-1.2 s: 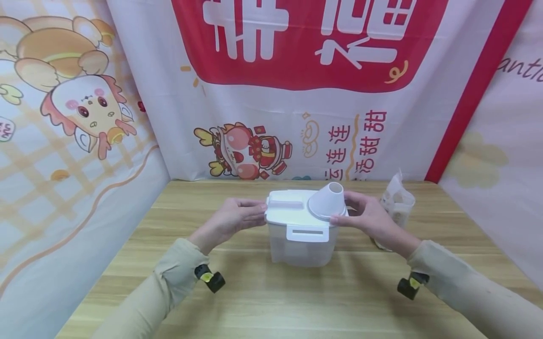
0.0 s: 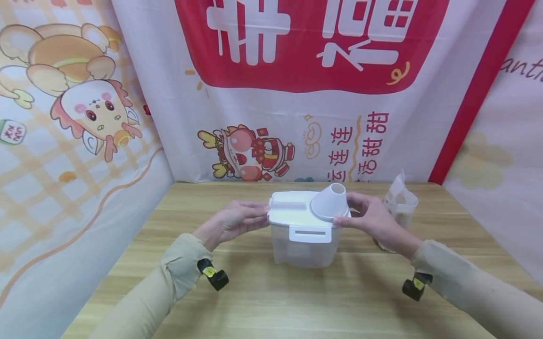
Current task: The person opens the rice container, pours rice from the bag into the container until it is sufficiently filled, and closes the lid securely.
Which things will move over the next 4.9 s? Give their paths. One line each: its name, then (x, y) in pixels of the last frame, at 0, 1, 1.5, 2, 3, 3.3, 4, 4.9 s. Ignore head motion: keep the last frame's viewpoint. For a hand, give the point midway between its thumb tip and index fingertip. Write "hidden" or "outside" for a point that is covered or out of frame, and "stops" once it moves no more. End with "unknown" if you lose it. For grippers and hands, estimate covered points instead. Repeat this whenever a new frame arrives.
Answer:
left hand: (265, 207) (265, 207) (266, 208) (264, 206) (264, 203) (274, 193) (299, 203) (297, 204)
right hand: (330, 206) (330, 207) (330, 207) (329, 207) (329, 208) (329, 207) (339, 200) (349, 208)

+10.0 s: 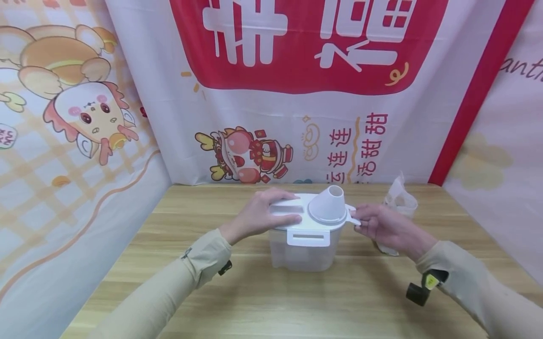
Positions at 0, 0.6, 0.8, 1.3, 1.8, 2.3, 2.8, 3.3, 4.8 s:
right hand: (346, 211) (347, 205) (348, 207) (359, 210) (354, 226) (336, 235) (329, 235) (323, 231) (322, 232)

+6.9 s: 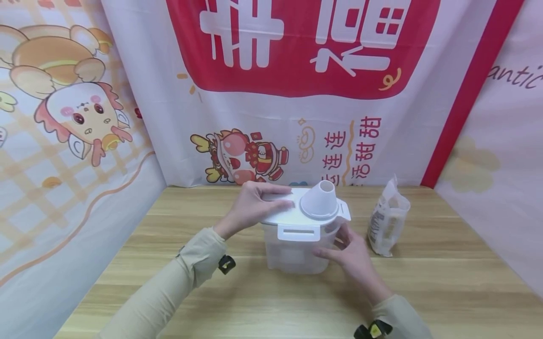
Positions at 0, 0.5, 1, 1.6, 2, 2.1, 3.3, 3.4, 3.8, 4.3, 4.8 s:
white container lid with spout: (300, 206) (299, 205) (299, 205) (298, 204) (291, 199) (289, 198) (217, 183) (211, 188) (202, 200) (201, 209) (204, 215)
left hand: (286, 197) (284, 196) (284, 197) (282, 195) (273, 192) (271, 191) (200, 180) (195, 184) (188, 196) (189, 206) (194, 217)

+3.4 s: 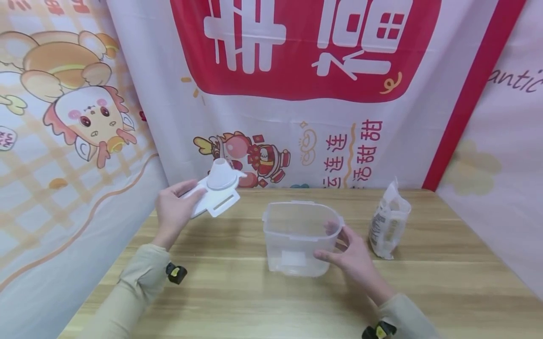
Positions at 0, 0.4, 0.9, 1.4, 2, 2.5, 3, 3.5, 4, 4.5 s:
white container lid with spout: (214, 189) (205, 202) (204, 210) (206, 216) stops
left hand: (198, 186) (191, 198) (192, 207) (197, 218) (219, 195) (262, 221) (269, 224) stops

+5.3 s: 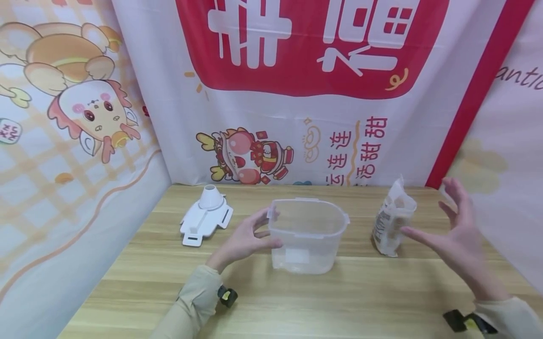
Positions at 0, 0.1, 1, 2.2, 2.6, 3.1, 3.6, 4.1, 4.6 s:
right hand: (418, 206) (421, 205) (389, 216) (386, 219) (385, 219) (386, 218) (386, 219) (384, 222) (382, 223)

